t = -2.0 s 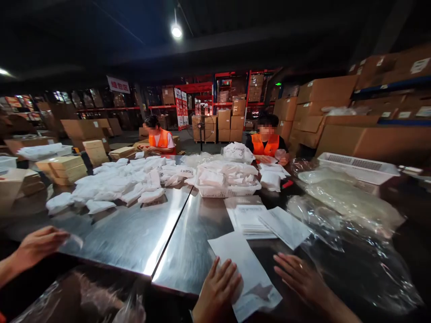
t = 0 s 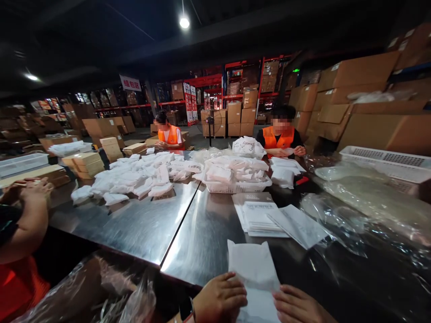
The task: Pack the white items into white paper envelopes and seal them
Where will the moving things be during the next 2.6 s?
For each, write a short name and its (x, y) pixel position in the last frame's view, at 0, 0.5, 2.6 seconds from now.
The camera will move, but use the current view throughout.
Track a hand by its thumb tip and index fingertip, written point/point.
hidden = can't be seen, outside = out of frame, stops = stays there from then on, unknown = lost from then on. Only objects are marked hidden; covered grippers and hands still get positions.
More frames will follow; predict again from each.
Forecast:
white paper envelope with logo: (256, 282) (252, 273) (201, 214)
right hand: outside/(276, 321) (274, 282)/(273, 299) unknown

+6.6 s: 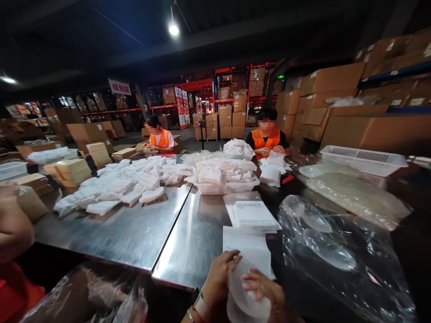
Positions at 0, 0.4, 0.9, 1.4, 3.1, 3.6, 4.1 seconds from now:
white paper envelope with logo: (246, 253) (242, 259) (238, 253) (263, 266) hidden (232, 252) (230, 246)
translucent white silicone pad: (248, 294) (249, 280) (264, 277) (278, 274) (303, 262) (269, 273) (239, 284)
left hand: (237, 266)/(243, 258) (236, 280)/(243, 254) (222, 254)/(235, 234) (235, 232)/(248, 217) unknown
right hand: (250, 287)/(251, 274) (264, 280)/(251, 273) unknown

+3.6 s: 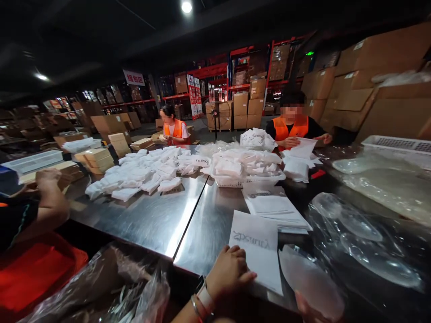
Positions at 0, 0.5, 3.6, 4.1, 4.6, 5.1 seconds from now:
white paper envelope with logo: (256, 251) (253, 244) (249, 234) (256, 249) (258, 248) (258, 253)
translucent white silicone pad: (301, 280) (263, 284) hidden hidden hidden hidden
left hand: (253, 275)/(246, 274) (246, 264)/(249, 266) (238, 254)/(224, 235) (243, 270)/(247, 267) (243, 257)/(257, 250) (249, 278)/(254, 275)

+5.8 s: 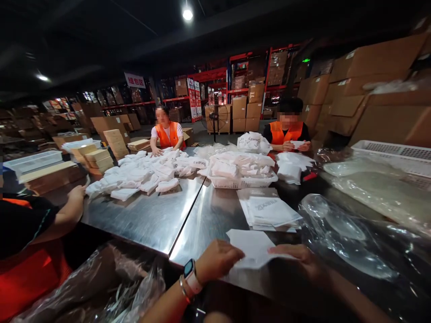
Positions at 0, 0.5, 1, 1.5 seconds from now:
white paper envelope with logo: (255, 248) (259, 282) (256, 269) (257, 269)
left hand: (239, 260)/(244, 264) (243, 289)/(257, 285) (236, 280)/(243, 287) (231, 255)/(235, 267)
right hand: (284, 260)/(271, 260) (281, 296)/(262, 289) (285, 298)/(278, 304) (280, 268)/(278, 283)

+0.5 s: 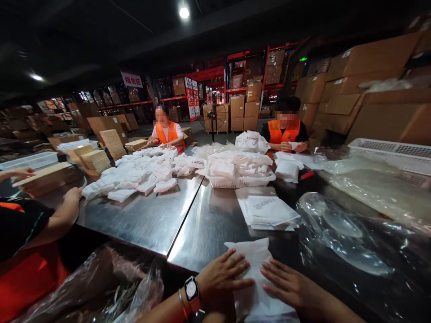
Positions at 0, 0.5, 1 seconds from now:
white paper envelope with logo: (257, 280) (254, 267) (256, 267)
left hand: (241, 287)/(255, 283) (234, 278)/(241, 285) (230, 254)/(233, 266)
right hand: (279, 292)/(260, 286) (283, 295)/(276, 301) (278, 265)/(276, 280)

